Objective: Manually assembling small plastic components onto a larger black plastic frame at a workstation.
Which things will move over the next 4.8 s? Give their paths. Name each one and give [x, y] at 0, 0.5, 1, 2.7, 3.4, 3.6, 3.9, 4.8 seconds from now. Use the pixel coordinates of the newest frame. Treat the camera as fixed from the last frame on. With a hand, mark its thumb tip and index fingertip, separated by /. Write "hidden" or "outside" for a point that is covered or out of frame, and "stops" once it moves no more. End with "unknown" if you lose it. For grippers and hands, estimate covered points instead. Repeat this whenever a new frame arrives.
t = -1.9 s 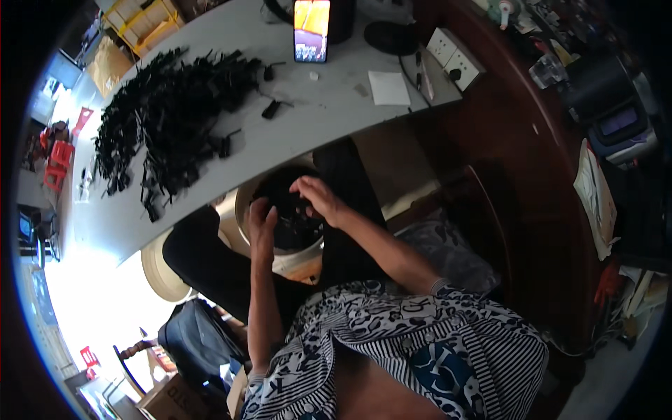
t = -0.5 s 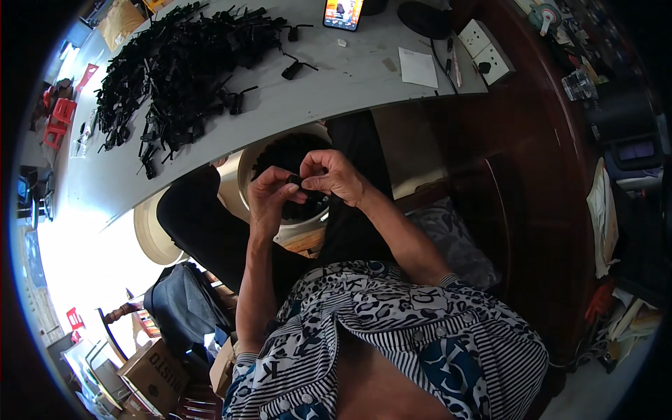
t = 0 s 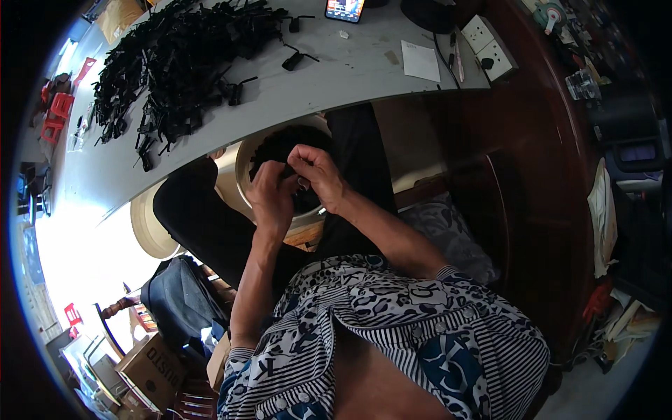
left hand: [288, 174]/[284, 171] [307, 185]/[300, 173] [290, 177]/[292, 180] [289, 177]/[292, 171] [299, 183]/[296, 180] [298, 184]/[293, 180] [293, 182]/[291, 174] [288, 182]/[290, 186]
right hand: [290, 158]/[292, 168] [304, 153]/[302, 165] [297, 175]/[299, 170] [308, 161]/[306, 163] [303, 171]/[309, 176] [297, 167]/[307, 179] [302, 159]/[307, 178] [293, 189]/[298, 180]

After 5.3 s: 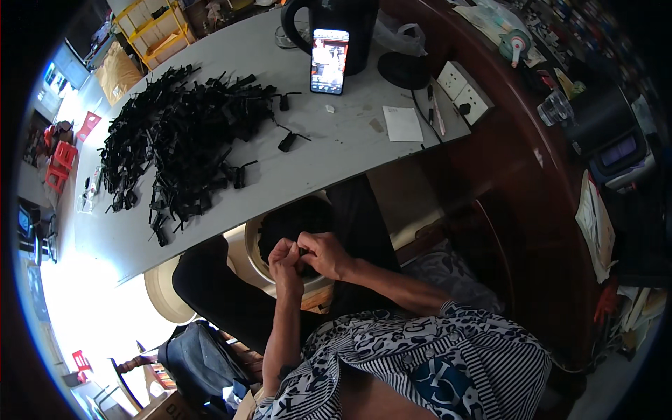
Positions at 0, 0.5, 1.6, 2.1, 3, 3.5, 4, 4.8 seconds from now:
black plastic part with sprue: [287, 142] [287, 142] [271, 183] [274, 182] [294, 230] [296, 230] [298, 231] [298, 248]
black plastic part with sprue: [284, 103] [284, 103] [310, 134] [356, 134] [315, 221] [310, 223] [315, 229] hidden
left hand: [296, 242]/[296, 254] [281, 208]/[277, 199] [276, 188]/[270, 185] [271, 190]/[271, 184] [298, 237]/[301, 226] [298, 242]/[296, 233] [299, 246]/[295, 237] [296, 250]/[301, 254]
right hand: [302, 256]/[306, 247] [299, 140]/[292, 133] [313, 137]/[320, 127] [341, 135]/[347, 140] [301, 231]/[304, 223] [299, 223]/[298, 231] [302, 237]/[304, 241] [299, 253]/[299, 242]

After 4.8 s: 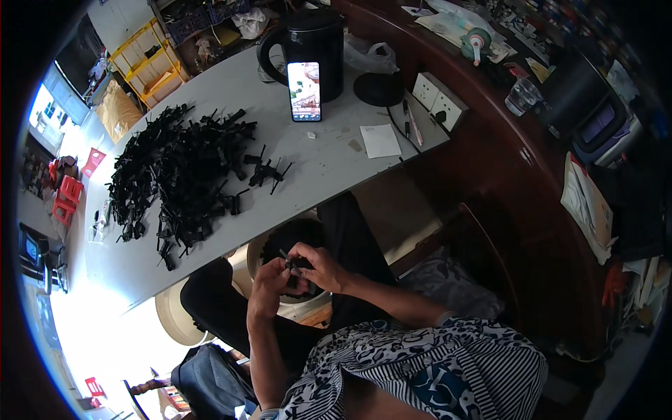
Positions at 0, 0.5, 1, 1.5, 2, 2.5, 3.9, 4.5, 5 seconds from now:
black plastic part with sprue: hidden hidden hidden [291, 262] [301, 267] [301, 269] [301, 274] [298, 267] hidden
left hand: [289, 267]/[294, 271] [282, 260]/[285, 269] [299, 261]/[296, 252] [289, 269]/[273, 253] [304, 275]/[296, 262] [305, 275]/[301, 270] [297, 275]/[295, 270] [289, 265]/[292, 273] [279, 258]/[281, 255]
right hand: [292, 270]/[292, 260] [291, 275]/[291, 261] [303, 264]/[304, 251] [307, 273]/[299, 262] [307, 255]/[311, 256] [304, 266]/[309, 268] [300, 267]/[302, 266] [293, 278]/[300, 268] [292, 259]/[297, 256]

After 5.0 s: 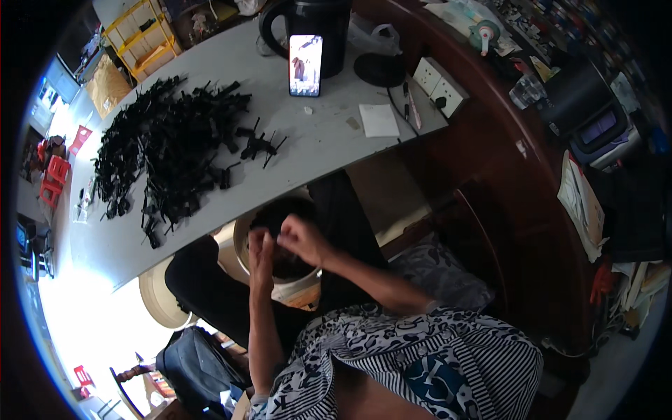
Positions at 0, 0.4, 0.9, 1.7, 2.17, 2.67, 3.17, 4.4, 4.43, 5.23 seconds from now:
bunch of black plastic parts: [258, 146] [258, 146] [258, 146] [258, 146] [258, 146] [258, 146] [258, 146] [276, 163] [278, 165] [304, 200]
small black plastic part: hidden [294, 238] [284, 237] [289, 240] [285, 241] [286, 234] [282, 249] hidden hidden hidden
left hand: [268, 236]/[270, 232] [294, 246]/[291, 233] [282, 241]/[279, 233] [290, 244]/[291, 238] [286, 245]/[283, 243] [291, 246]/[283, 240] [277, 238]/[278, 250] [266, 182]/[263, 160] [267, 184]/[264, 162] [262, 218]/[262, 216]
right hand: [281, 237]/[287, 234] [289, 219]/[290, 226] [298, 220]/[297, 225] [293, 236]/[298, 236] [284, 231]/[290, 241] [290, 220]/[292, 234] [285, 252]/[286, 240] [272, 173]/[271, 161] [273, 176]/[271, 165] [295, 206]/[291, 196]

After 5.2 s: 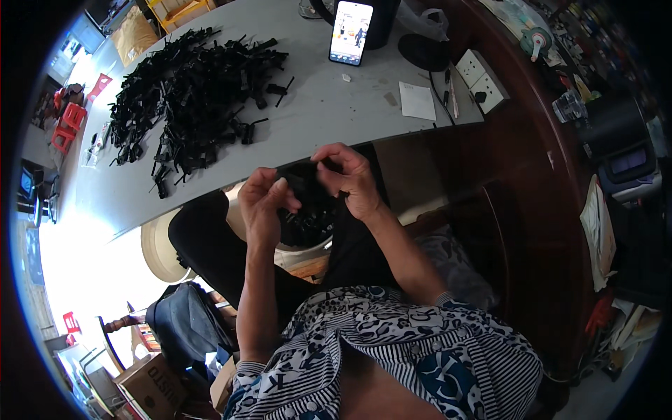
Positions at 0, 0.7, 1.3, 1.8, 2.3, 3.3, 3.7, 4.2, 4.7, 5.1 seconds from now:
bunch of black plastic parts: [332, 168] [324, 194] hidden hidden hidden hidden hidden hidden hidden hidden
small black plastic part: [293, 181] hidden hidden hidden hidden [310, 202] [311, 209] hidden hidden hidden
left hand: [284, 180]/[284, 177] [303, 196]/[302, 192] [302, 195]/[301, 194] [304, 201]/[303, 203] [305, 197]/[308, 196] [302, 208]/[301, 211] [299, 201]/[297, 212] [287, 196]/[284, 190] [310, 208]/[309, 199] [289, 199]/[288, 192]
right hand: [321, 172]/[318, 161] [306, 200]/[317, 194] [310, 208]/[316, 204] [315, 216]/[315, 211] [315, 207]/[321, 205] [312, 215]/[310, 203] [306, 218]/[309, 204] [302, 204]/[302, 196] [313, 199]/[307, 197] [324, 192]/[318, 199]

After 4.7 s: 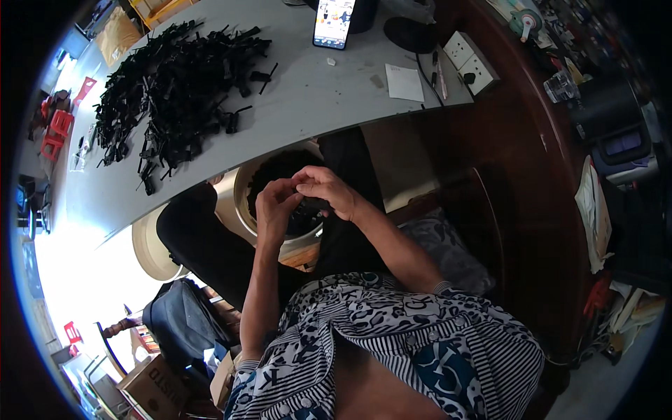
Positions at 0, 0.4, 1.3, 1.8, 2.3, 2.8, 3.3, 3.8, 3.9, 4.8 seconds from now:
small black plastic part: hidden [284, 182] [295, 191] [297, 192] [292, 193] [290, 201] hidden hidden hidden hidden
left hand: [298, 196]/[297, 185] [276, 187]/[275, 180] [295, 197]/[297, 188] [294, 203]/[292, 193] [290, 204]/[289, 191] [291, 209]/[288, 208] [290, 205]/[288, 213] [288, 189]/[285, 203] [287, 187]/[284, 201] [270, 187]/[271, 185]
right hand: [300, 185]/[294, 184] [311, 178]/[306, 185] [301, 195]/[305, 195] [300, 184]/[302, 192] [300, 191]/[299, 196] [294, 210]/[292, 201] [291, 221]/[298, 212] [290, 206]/[296, 198] [289, 205]/[296, 197] [293, 182]/[300, 174]

